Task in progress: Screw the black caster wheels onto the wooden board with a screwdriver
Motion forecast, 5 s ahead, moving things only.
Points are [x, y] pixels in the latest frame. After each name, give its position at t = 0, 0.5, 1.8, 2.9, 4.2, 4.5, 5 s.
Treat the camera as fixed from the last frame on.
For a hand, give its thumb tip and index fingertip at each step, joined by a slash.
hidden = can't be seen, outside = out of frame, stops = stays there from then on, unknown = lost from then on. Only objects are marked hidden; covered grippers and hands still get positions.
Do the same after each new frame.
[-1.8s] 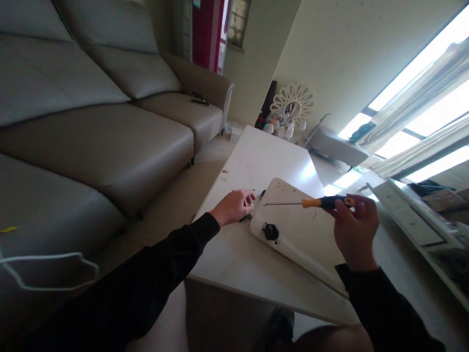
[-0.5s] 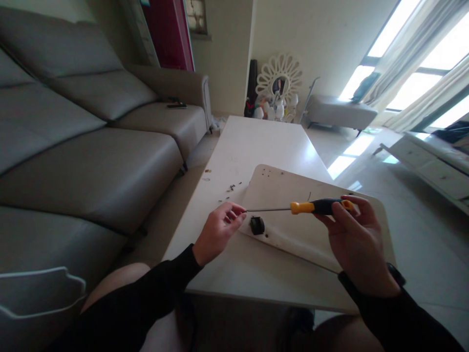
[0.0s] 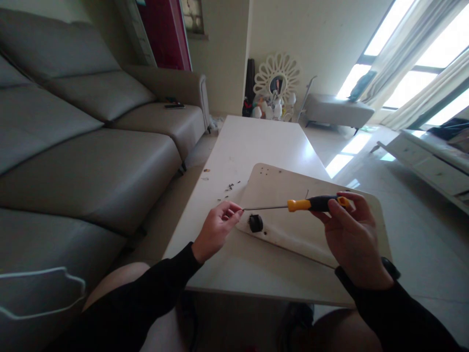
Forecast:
yellow and black screwdriver: [298, 205] [297, 206] [286, 203] [251, 197] [243, 201] [244, 202] [246, 204]
small dark screw: [242, 209] [243, 211] [245, 211] [232, 216] stops
left hand: [244, 211]/[242, 215] [245, 212]/[243, 215] [254, 241]/[253, 218] [258, 250]/[252, 220] [259, 250]/[253, 220] [258, 251]/[252, 219] [259, 254]/[252, 220]
right hand: [330, 200]/[341, 196] [330, 201]/[339, 195] [302, 201]/[321, 189] [258, 196]/[260, 175] [253, 201]/[244, 183] [253, 200]/[247, 190] [254, 202]/[255, 195]

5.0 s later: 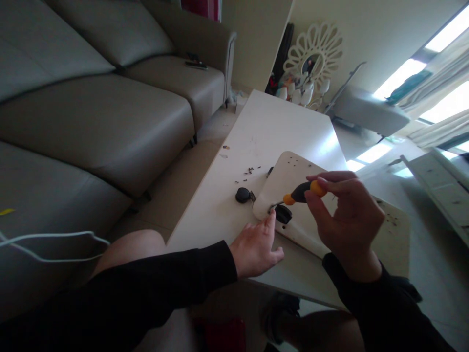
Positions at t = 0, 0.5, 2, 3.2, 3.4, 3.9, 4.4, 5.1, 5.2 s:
right hand: [304, 196]/[315, 189] [304, 198]/[314, 191] [303, 207]/[322, 203] [308, 209]/[331, 203] [312, 211]/[332, 203] [308, 210]/[328, 203] [302, 208]/[317, 202] [304, 206]/[324, 196] [303, 206]/[324, 196]

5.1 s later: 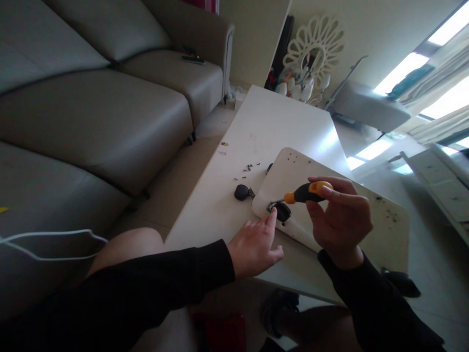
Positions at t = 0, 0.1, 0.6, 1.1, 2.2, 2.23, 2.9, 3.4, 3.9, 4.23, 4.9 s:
right hand: [304, 203]/[323, 191] [302, 203]/[323, 192] [305, 204]/[324, 189] [297, 203]/[320, 189] [310, 206]/[324, 191] [310, 206]/[324, 191] [309, 206]/[325, 192] [309, 207]/[324, 191] [309, 207]/[324, 191] [309, 207]/[326, 192] [302, 205]/[316, 185]

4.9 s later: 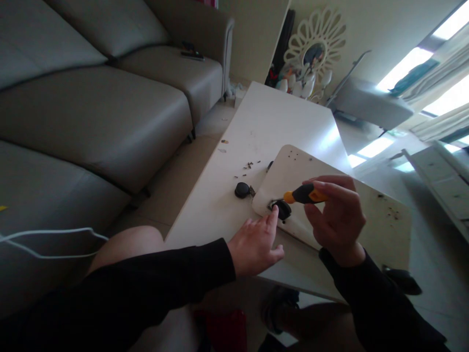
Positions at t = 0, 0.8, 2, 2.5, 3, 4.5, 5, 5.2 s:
yellow and black screwdriver: [295, 196] [318, 190] [251, 170] [305, 164] [344, 187] [349, 192] stops
small dark screw: hidden hidden [227, 177] [253, 173] [281, 198] [284, 206] [283, 209] [284, 210]
left hand: [282, 246]/[277, 207] [282, 248]/[276, 207] [282, 251]/[281, 213] [276, 224]/[278, 206] [268, 197]/[270, 187] [272, 206]/[271, 207] [277, 210]/[272, 209] [279, 212]/[273, 211]
right hand: [303, 203]/[319, 182] [329, 187]/[381, 169] [258, 172]/[267, 163] [326, 161]/[358, 146] [381, 176]/[404, 168] [392, 180]/[406, 173] stops

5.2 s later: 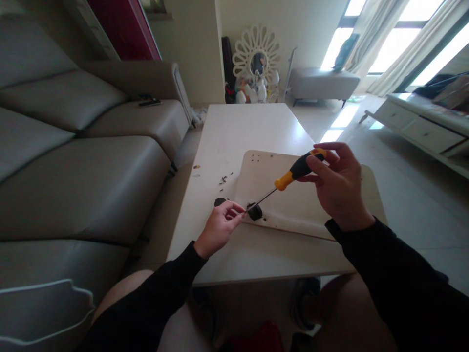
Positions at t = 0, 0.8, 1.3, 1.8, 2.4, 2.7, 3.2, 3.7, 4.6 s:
yellow and black screwdriver: [286, 180] [287, 179] [284, 178] [286, 175] [258, 201] [252, 205] [250, 206] [246, 207] [241, 204]
small dark screw: [245, 212] [245, 211] [243, 210] [246, 202] [234, 211] [231, 213] [231, 214] [231, 214] hidden
left hand: [248, 214]/[245, 215] [248, 214]/[245, 215] [247, 213]/[244, 214] [252, 221]/[244, 208] [274, 251]/[260, 217] [275, 248]/[263, 217] [277, 246]/[273, 227] [274, 238]/[271, 224] [273, 244]/[271, 222]
right hand: [305, 159]/[317, 149] [306, 158]/[316, 149] [302, 164]/[312, 148] [302, 163]/[317, 147] [266, 208]/[272, 185] [261, 212]/[257, 191] [258, 212]/[250, 193] [255, 212]/[248, 194] [257, 210]/[243, 200]

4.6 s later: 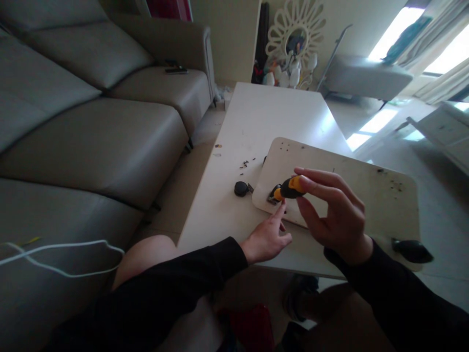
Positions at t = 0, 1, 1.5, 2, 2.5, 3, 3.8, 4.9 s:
yellow and black screwdriver: [285, 190] [298, 194] [297, 193] [293, 193] [292, 196] stops
left hand: [293, 237]/[292, 215] [293, 248]/[292, 235] [295, 253]/[295, 238] [295, 254]/[296, 237] stops
right hand: [298, 199]/[295, 184] [304, 200]/[311, 196] [303, 200]/[310, 197] [299, 204]/[306, 197] [294, 205]/[305, 200] [296, 205]/[309, 197] [297, 207]/[301, 196] [289, 208]/[303, 199]

